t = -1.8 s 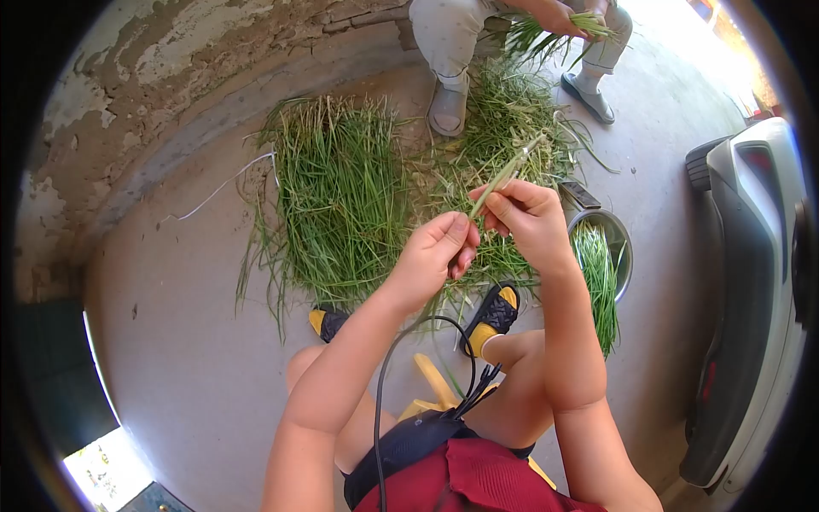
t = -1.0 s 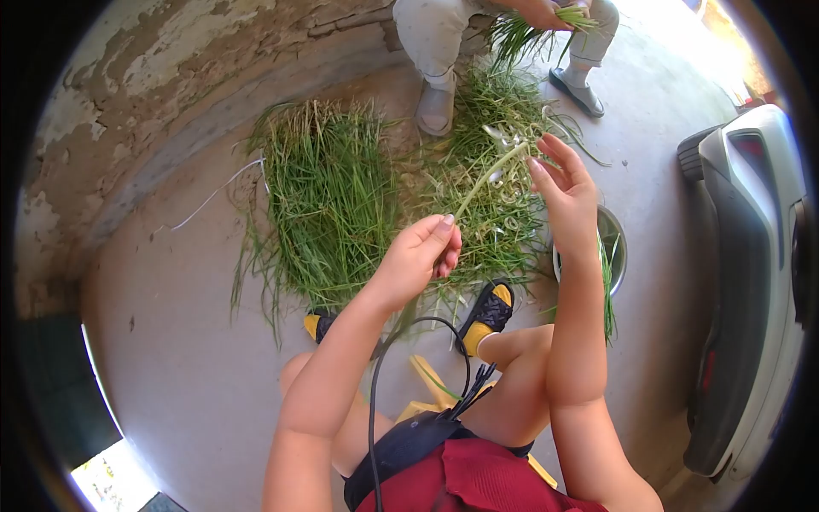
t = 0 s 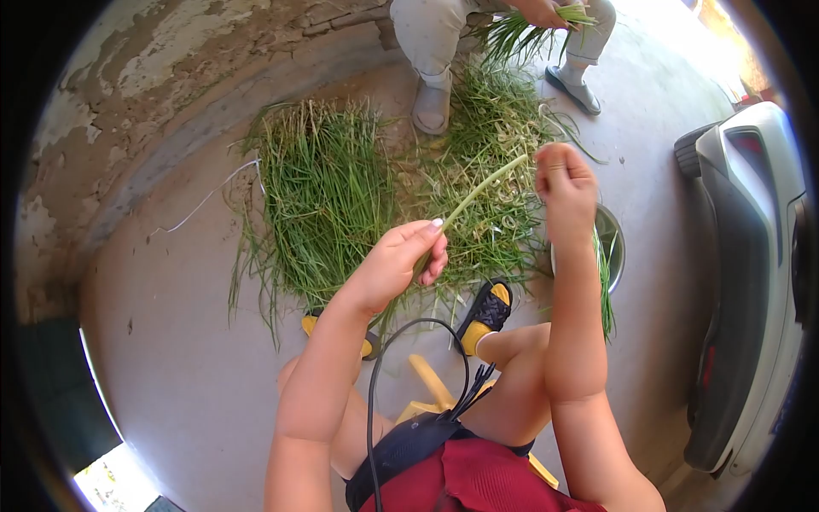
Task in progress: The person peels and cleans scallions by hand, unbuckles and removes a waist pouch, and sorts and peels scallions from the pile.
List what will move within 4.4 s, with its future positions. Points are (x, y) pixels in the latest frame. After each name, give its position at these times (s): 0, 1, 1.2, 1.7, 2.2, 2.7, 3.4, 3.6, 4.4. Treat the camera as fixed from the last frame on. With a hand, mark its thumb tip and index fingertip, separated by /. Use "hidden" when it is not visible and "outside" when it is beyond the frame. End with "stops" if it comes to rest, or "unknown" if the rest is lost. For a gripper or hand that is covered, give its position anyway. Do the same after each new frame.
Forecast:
green scallion: (410, 217) (345, 188) (339, 192) (312, 197) (319, 197) (294, 198) (284, 210) (290, 210) (589, 193)
right hand: (546, 148)/(534, 153) (419, 208)/(401, 206) (402, 223)/(382, 225) (405, 235)/(389, 235) (406, 245)/(392, 244) (433, 207)/(423, 191) (411, 245)/(396, 254) (421, 250)/(404, 250) (601, 251)/(598, 248)

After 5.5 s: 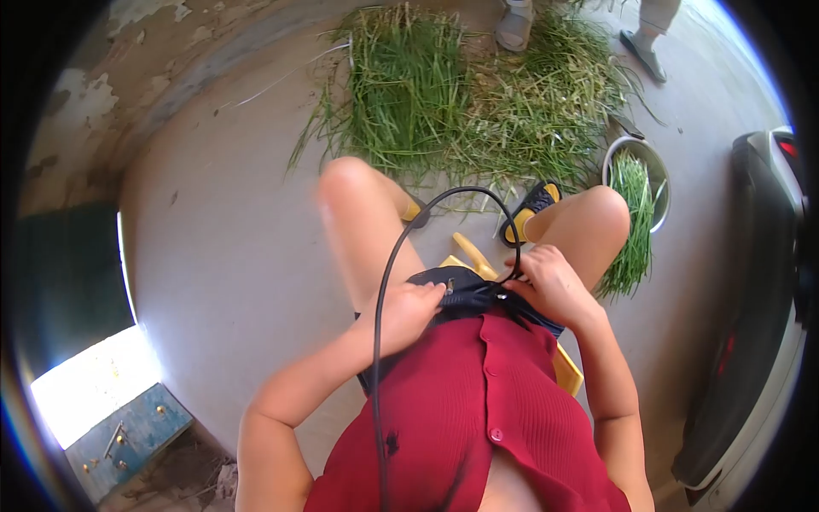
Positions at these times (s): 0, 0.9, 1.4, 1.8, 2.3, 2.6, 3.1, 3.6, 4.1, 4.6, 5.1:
left hand: (437, 311)/(440, 290) (379, 325)/(374, 304) (400, 329)/(392, 314) (427, 306)/(420, 298) (426, 316)/(418, 309) (391, 287)/(383, 285) (376, 348)/(356, 329) (405, 319)/(380, 310) (348, 393)/(339, 385) (368, 421)/(365, 417) (373, 348)/(365, 337)
right hand: (512, 288)/(515, 269) (505, 294)/(508, 281) (464, 302)/(449, 283) (457, 287)/(449, 285) (491, 305)/(491, 299) (502, 285)/(490, 277) (456, 322)/(433, 297) (464, 299)/(467, 293) (377, 359)/(381, 353) (570, 371)/(570, 367) (538, 396)/(536, 382)

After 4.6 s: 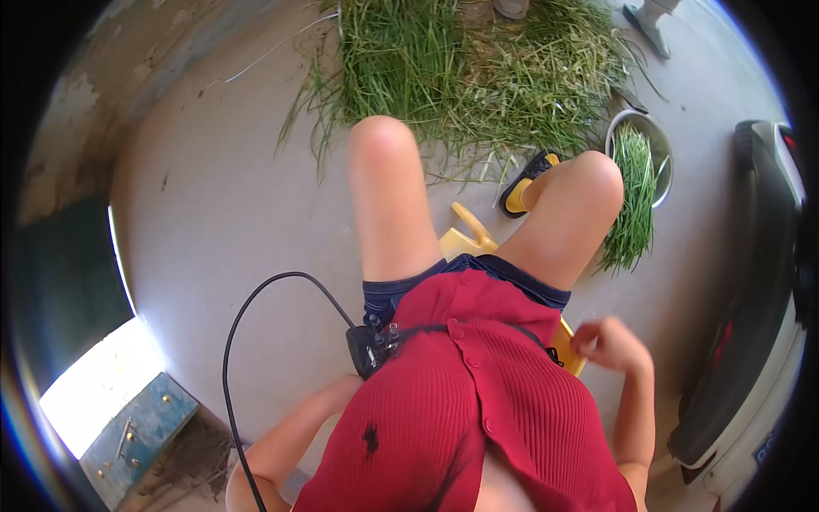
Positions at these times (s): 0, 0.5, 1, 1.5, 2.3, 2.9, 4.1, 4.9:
left hand: (374, 401)/(370, 397) (378, 333)/(369, 321) (356, 358)/(355, 359) (446, 279)/(451, 242) (436, 292)/(435, 258) unknown
right hand: (577, 350)/(577, 345) (544, 373)/(542, 359) (548, 295)/(534, 300) (495, 262)/(490, 278) (468, 288)/(475, 250) (459, 305)/(454, 274) (480, 74)/(478, 55) (452, 62)/(450, 42)

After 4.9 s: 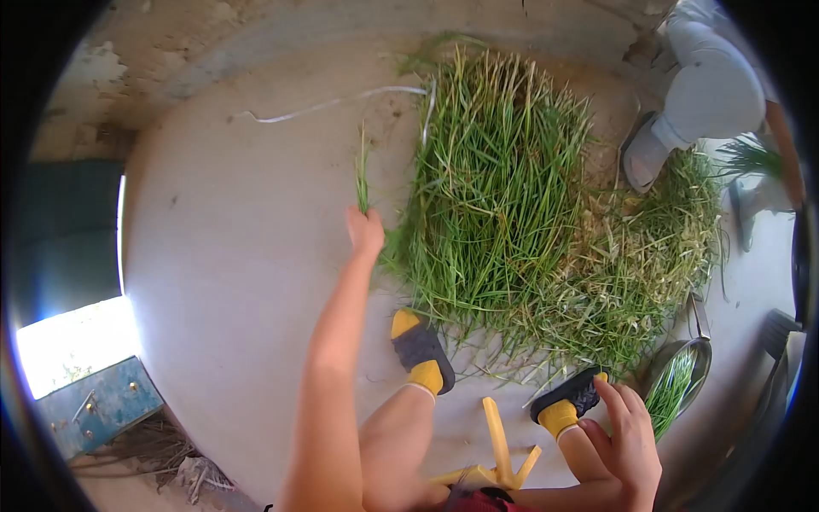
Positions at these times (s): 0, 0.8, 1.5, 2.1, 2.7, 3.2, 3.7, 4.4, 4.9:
small bunch of scallions: (366, 211) (692, 452) (693, 435) (702, 425) (698, 419) (664, 406) hidden hidden hidden
green scallion: hidden (734, 425) (710, 425) (717, 414) (729, 438) (739, 433) (717, 422) (713, 417) (702, 444)
left hand: (370, 210)/(364, 210) (679, 463)/(688, 442) (701, 435)/(694, 433) (706, 421)/(696, 428) (706, 413)/(699, 415) (689, 367)/(674, 389) (707, 430)/(711, 410) (711, 428)/(703, 420) (703, 457)/(697, 456)
right hand: (584, 425)/(601, 381) (725, 444)/(739, 415) (757, 404)/(750, 395) (749, 406)/(755, 377) (762, 420)/(760, 418) (761, 414)/(759, 404) (729, 423)/(727, 401) (726, 413)/(725, 399) (764, 405)/(762, 396)

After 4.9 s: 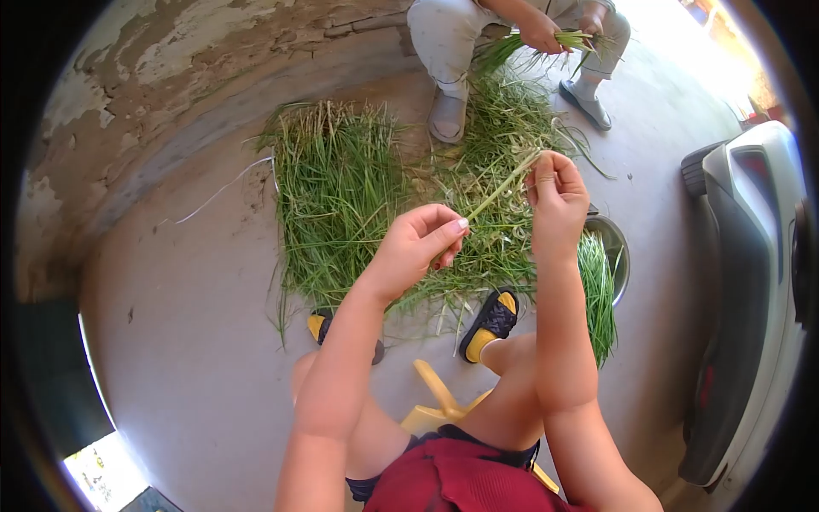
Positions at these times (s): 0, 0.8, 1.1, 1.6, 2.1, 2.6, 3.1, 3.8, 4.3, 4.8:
green scallion: (465, 223) (451, 216) (424, 210) (388, 198) (360, 199) (325, 212) (329, 212) (469, 214) (587, 285) hidden
left hand: (461, 225)/(464, 231) (442, 213)/(449, 226) (408, 186)/(426, 190) (350, 173)/(365, 173) (318, 170)/(332, 169) (274, 180)/(287, 179) (280, 179)/(293, 177) (398, 196)/(400, 185) (427, 203)/(415, 190) (406, 283)/(392, 273)
right hand: (540, 158)/(532, 157) (580, 159)/(582, 158) (500, 180)/(494, 171) (431, 237)/(417, 239) (447, 234)/(440, 231) (411, 283)/(396, 289) (429, 278)/(410, 290) (489, 235)/(487, 232) (613, 303)/(631, 295) (398, 232)/(396, 222)

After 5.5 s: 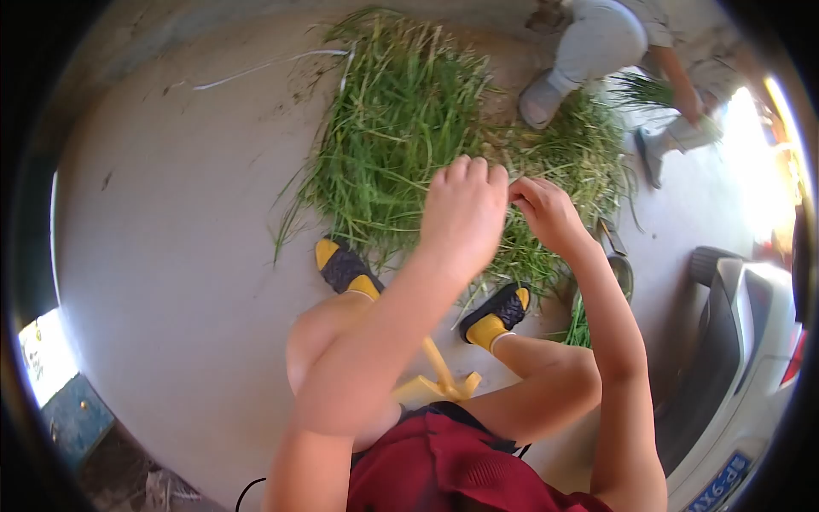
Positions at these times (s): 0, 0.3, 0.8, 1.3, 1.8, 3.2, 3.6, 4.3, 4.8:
green scallion: (508, 192) (545, 229) (601, 232) (603, 237) (609, 233) (614, 234) (614, 232) (617, 246) (616, 245)
left hand: (498, 204)/(493, 178) (570, 236)/(562, 240) (605, 233)/(601, 233) (606, 229)/(603, 243) (610, 233)/(604, 243) (615, 239)/(603, 247) (615, 239)/(602, 244) (623, 240)/(618, 267) (619, 239)/(611, 266)
right hand: (520, 204)/(514, 197) (639, 235)/(660, 215) (613, 235)/(608, 223) (653, 219)/(647, 220) (618, 230)/(615, 228) (624, 230)/(619, 231) (625, 225)/(618, 225) (648, 225)/(641, 222) (634, 232)/(630, 228)

